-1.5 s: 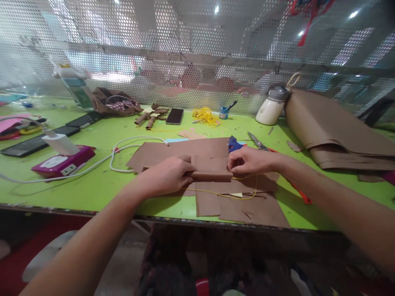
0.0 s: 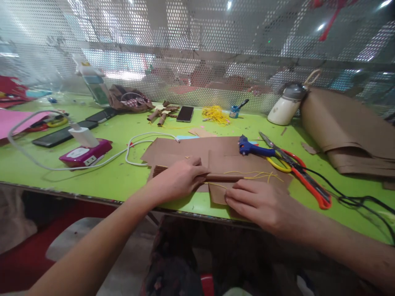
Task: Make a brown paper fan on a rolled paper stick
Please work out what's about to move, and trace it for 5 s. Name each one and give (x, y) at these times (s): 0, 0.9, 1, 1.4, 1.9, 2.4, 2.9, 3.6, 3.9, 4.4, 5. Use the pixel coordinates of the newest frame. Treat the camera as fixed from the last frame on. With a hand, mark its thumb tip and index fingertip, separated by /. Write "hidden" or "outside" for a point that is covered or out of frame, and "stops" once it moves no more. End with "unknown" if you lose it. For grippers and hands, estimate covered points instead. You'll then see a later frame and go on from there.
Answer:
left hand: (206, 177)/(207, 179) (206, 178)/(203, 183) (206, 178)/(202, 183) (208, 179)/(217, 173) (215, 181)/(213, 177) (215, 181)/(211, 181) (215, 183)/(214, 180) (212, 185)/(211, 182) (211, 185)/(210, 183) (212, 185)/(211, 180) (216, 181)/(214, 180)
right hand: (238, 209)/(232, 213) (225, 165)/(225, 170) (223, 164)/(223, 170) (220, 166)/(220, 170) (220, 168)/(219, 171) (220, 174)/(219, 179) (221, 180)/(222, 180) (220, 186)/(223, 183) (220, 187)/(223, 184) (221, 187)/(221, 184) (225, 181)/(224, 176)

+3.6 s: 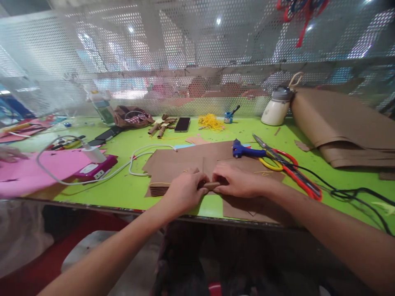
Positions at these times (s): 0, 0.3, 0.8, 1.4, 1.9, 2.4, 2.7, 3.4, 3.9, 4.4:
folded brown paper fan with rolled stick and yellow string: (199, 187) (199, 187) (199, 186) (198, 185) (197, 182) (199, 179) (199, 178) (199, 173) (200, 168) (199, 164)
left hand: (207, 189)/(206, 186) (206, 189)/(206, 187) (206, 189)/(206, 184) (209, 185)/(209, 184) (207, 184)/(208, 179) (207, 182)/(205, 181) (207, 181)/(206, 181) (203, 173)/(201, 176) (203, 170)/(200, 171) unknown
right hand: (214, 189)/(217, 186) (214, 190)/(217, 187) (215, 190)/(215, 187) (218, 184)/(217, 180) (217, 180)/(220, 186) (218, 176)/(217, 176) (217, 179)/(216, 181) (216, 173)/(213, 172) (214, 171)/(214, 170) (216, 168)/(213, 167)

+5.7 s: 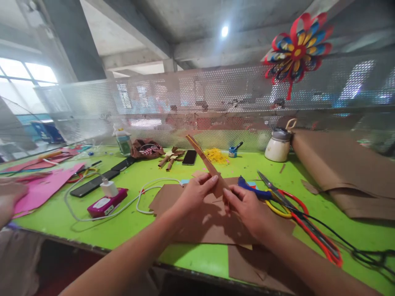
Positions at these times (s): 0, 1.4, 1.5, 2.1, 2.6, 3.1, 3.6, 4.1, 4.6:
folded brown paper fan with rolled stick and yellow string: (211, 169) (210, 177) (210, 177) (212, 178) (213, 178) (221, 181) (222, 183) (208, 178) (210, 177)
left hand: (220, 180)/(223, 182) (219, 184)/(220, 187) (219, 183)/(221, 187) (222, 185)/(224, 186) (224, 187)/(223, 188) (228, 192)/(227, 195) (227, 192)/(228, 197) (214, 180)/(214, 182) (218, 184)/(214, 184)
right hand: (223, 189)/(225, 201) (220, 200)/(214, 197) (221, 200)/(213, 200) (222, 199)/(218, 192) (226, 196)/(224, 192) (231, 196)/(221, 189) (230, 195)/(221, 192) (223, 199)/(224, 199) (217, 199)/(217, 192)

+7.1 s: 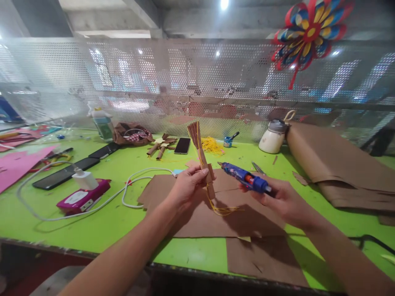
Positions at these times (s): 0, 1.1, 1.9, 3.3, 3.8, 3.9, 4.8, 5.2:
folded brown paper fan with rolled stick and yellow string: (202, 161) (208, 160) (205, 159) (190, 150) stops
blue hot glue gun: (248, 179) (236, 193) (232, 197) (234, 199) (237, 199) stops
right hand: (252, 193)/(243, 185) (245, 207)/(233, 191) (242, 211)/(233, 191) (238, 216)/(232, 191) (240, 216)/(233, 192) (240, 216)/(233, 192) (239, 217)/(233, 194) (241, 218)/(235, 192)

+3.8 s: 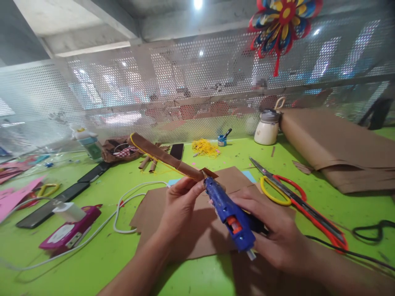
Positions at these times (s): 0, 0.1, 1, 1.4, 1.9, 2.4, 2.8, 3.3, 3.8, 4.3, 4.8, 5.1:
folded brown paper fan with rolled stick and yellow string: (175, 164) (175, 163) (171, 162) (173, 162) (169, 161) (168, 159) (175, 161) (173, 162) (165, 162) (166, 163) (162, 164) (162, 165)
left hand: (208, 183)/(209, 176) (208, 184)/(210, 176) (202, 179)/(203, 172) (207, 182)/(207, 174) (203, 182)/(206, 174) (199, 178)/(201, 171) (206, 182)/(206, 174) (206, 183)/(207, 175) (198, 179)/(200, 172) (200, 178)/(201, 172) (197, 178)/(197, 170) (198, 178)/(197, 171)
right hand: (239, 234)/(226, 207) (239, 234)/(226, 209) (239, 234)/(226, 209) (240, 237)/(228, 207) (241, 238)/(229, 210) (241, 235)/(228, 211) (239, 237)/(228, 209) (240, 240)/(226, 216) (242, 238)/(227, 212) (244, 240)/(231, 218) (244, 238)/(232, 216) (245, 241)/(231, 217)

